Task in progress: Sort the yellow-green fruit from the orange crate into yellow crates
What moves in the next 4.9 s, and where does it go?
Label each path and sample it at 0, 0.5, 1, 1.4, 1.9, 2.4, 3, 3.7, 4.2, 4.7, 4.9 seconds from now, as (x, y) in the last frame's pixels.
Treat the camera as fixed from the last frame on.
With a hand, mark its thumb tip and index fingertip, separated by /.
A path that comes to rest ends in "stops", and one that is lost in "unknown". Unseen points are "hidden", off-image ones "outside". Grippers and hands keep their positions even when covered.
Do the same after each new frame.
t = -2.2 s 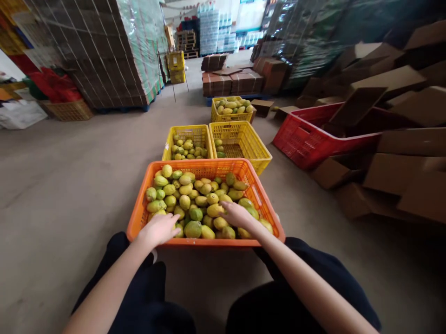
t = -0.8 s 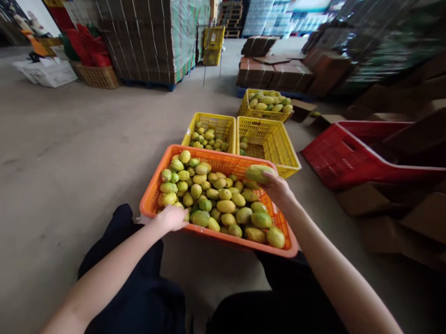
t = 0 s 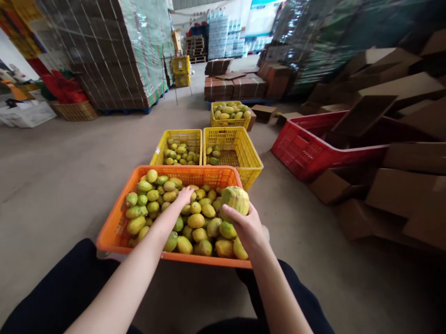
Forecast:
large ridged yellow-green fruit: (235, 201) (220, 201) (184, 223) (183, 228) (184, 227) (181, 226) (181, 225) (180, 221) (181, 221) (182, 218) (182, 214)
smooth pale green fruit: (191, 192) (181, 188) (164, 217) (164, 226) (165, 225) (164, 224) (165, 221) (164, 216) (161, 215) (164, 218) (164, 220)
left hand: (189, 197)/(194, 190) (182, 189)/(178, 187) (172, 234)/(169, 205) (171, 242)/(170, 208) (172, 244)/(171, 205) (164, 210)/(168, 209) (159, 208)/(171, 206) (158, 204)/(169, 206) (170, 226)/(166, 205) (173, 236)/(161, 206) (169, 234)/(163, 210)
right hand: (221, 204)/(228, 195) (205, 204)/(214, 192) (173, 235)/(187, 209) (174, 242)/(185, 212) (174, 240)/(186, 211) (182, 219)/(186, 208) (189, 213)/(184, 209) (190, 206)/(178, 213) (189, 207)/(179, 214) (186, 211)/(189, 199) (181, 218)/(193, 197)

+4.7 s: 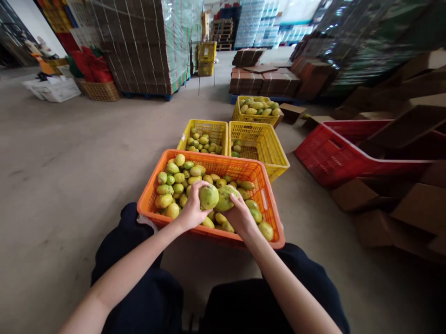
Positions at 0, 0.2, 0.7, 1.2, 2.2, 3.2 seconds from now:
large ridged yellow-green fruit: (227, 198) (231, 193) (231, 196) (231, 195) (227, 203) (231, 206)
smooth pale green fruit: (208, 196) (209, 198) (210, 199) (208, 194) (199, 195) (198, 195)
left hand: (216, 212)/(206, 185) (212, 209)/(209, 189) (210, 208)/(211, 190) (217, 214)/(208, 180) (194, 183)/(206, 183) (193, 185)/(207, 188)
right hand: (230, 192)/(228, 184) (226, 197)/(235, 182) (220, 205)/(234, 185) (225, 200)/(232, 186) (232, 189)/(224, 190) (236, 189)/(226, 194)

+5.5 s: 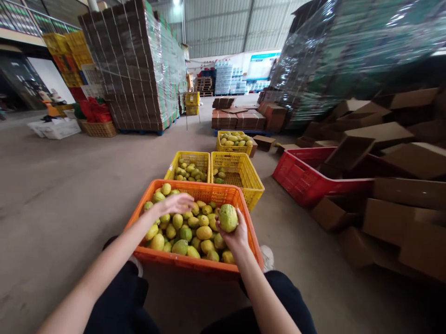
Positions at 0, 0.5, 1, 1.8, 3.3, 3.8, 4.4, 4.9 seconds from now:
large ridged yellow-green fruit: (228, 218) (205, 241) (233, 169) (230, 184) (230, 184) (230, 184) (230, 184) hidden
pear-shaped green-yellow fruit: hidden hidden hidden (223, 219) (232, 214) (232, 219) (216, 219) (204, 223)
round pale yellow fruit: hidden hidden hidden hidden hidden (179, 210) (169, 210) (172, 223)
right hand: (234, 208)/(228, 208) (201, 228)/(198, 234) (236, 178)/(233, 179) (218, 218)/(220, 215) (236, 204)/(228, 204) (235, 207)/(228, 207) (218, 208)/(212, 209) (207, 212)/(201, 213)

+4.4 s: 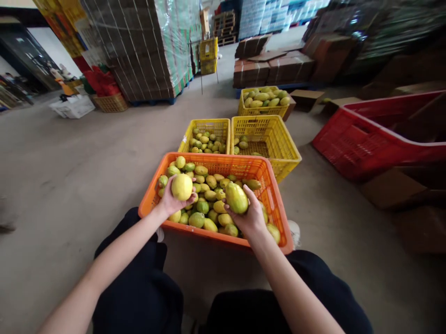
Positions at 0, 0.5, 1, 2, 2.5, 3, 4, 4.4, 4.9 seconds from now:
pear-shaped green-yellow fruit: (236, 198) (222, 201) (209, 201) (183, 200) (184, 198) (187, 196) (183, 196) (188, 202) (190, 201)
round pale yellow fruit: (182, 186) (185, 200) (195, 208) (203, 202) (203, 201) (211, 201) (213, 204) stops
left hand: (178, 175)/(191, 180) (181, 185)/(187, 185) unknown
right hand: (240, 185)/(232, 186) (225, 189)/(219, 190) (203, 193)/(196, 187) (193, 213)/(202, 190) (193, 213)/(203, 191) (212, 190)/(208, 193) (216, 190)/(206, 194) (220, 192)/(207, 192) (218, 192)/(212, 193)

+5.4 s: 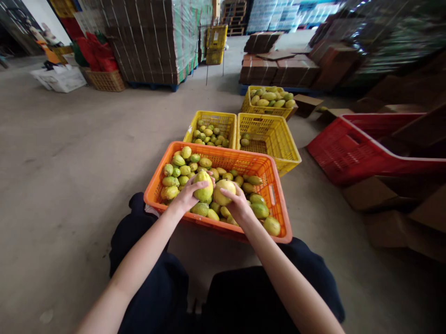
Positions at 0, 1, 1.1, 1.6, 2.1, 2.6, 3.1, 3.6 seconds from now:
pear-shaped green-yellow fruit: (203, 186) (200, 189) (197, 189) (202, 195) (199, 188) (201, 207) (202, 199) (197, 187)
round pale yellow fruit: (224, 192) (228, 194) (229, 194) (226, 198) (222, 193) (231, 208) (231, 203) (232, 193)
left hand: (209, 182)/(208, 171) (198, 175)/(207, 172) (194, 177)/(203, 173) (198, 185)/(206, 184) (197, 174)/(204, 176) (209, 192)/(210, 207) (206, 178)/(212, 189) (193, 179)/(205, 178)
right hand: (220, 188)/(224, 182) (230, 186)/(230, 184) (233, 182)/(226, 182) (230, 190)/(222, 190) (229, 182)/(224, 181) (233, 194)/(221, 197) (238, 187)/(224, 190) (240, 181)/(226, 180)

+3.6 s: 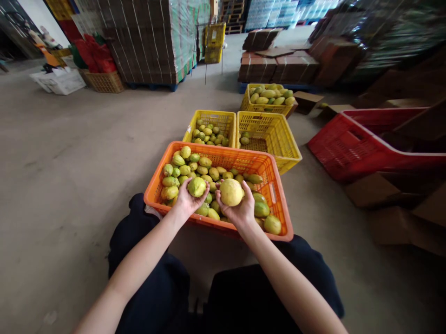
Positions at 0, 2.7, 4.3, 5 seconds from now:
round pale yellow fruit: (231, 192) hidden (247, 142) (247, 142)
left hand: (193, 178)/(204, 177) (186, 191)/(190, 194) (177, 197)/(177, 193) (172, 205)/(172, 201)

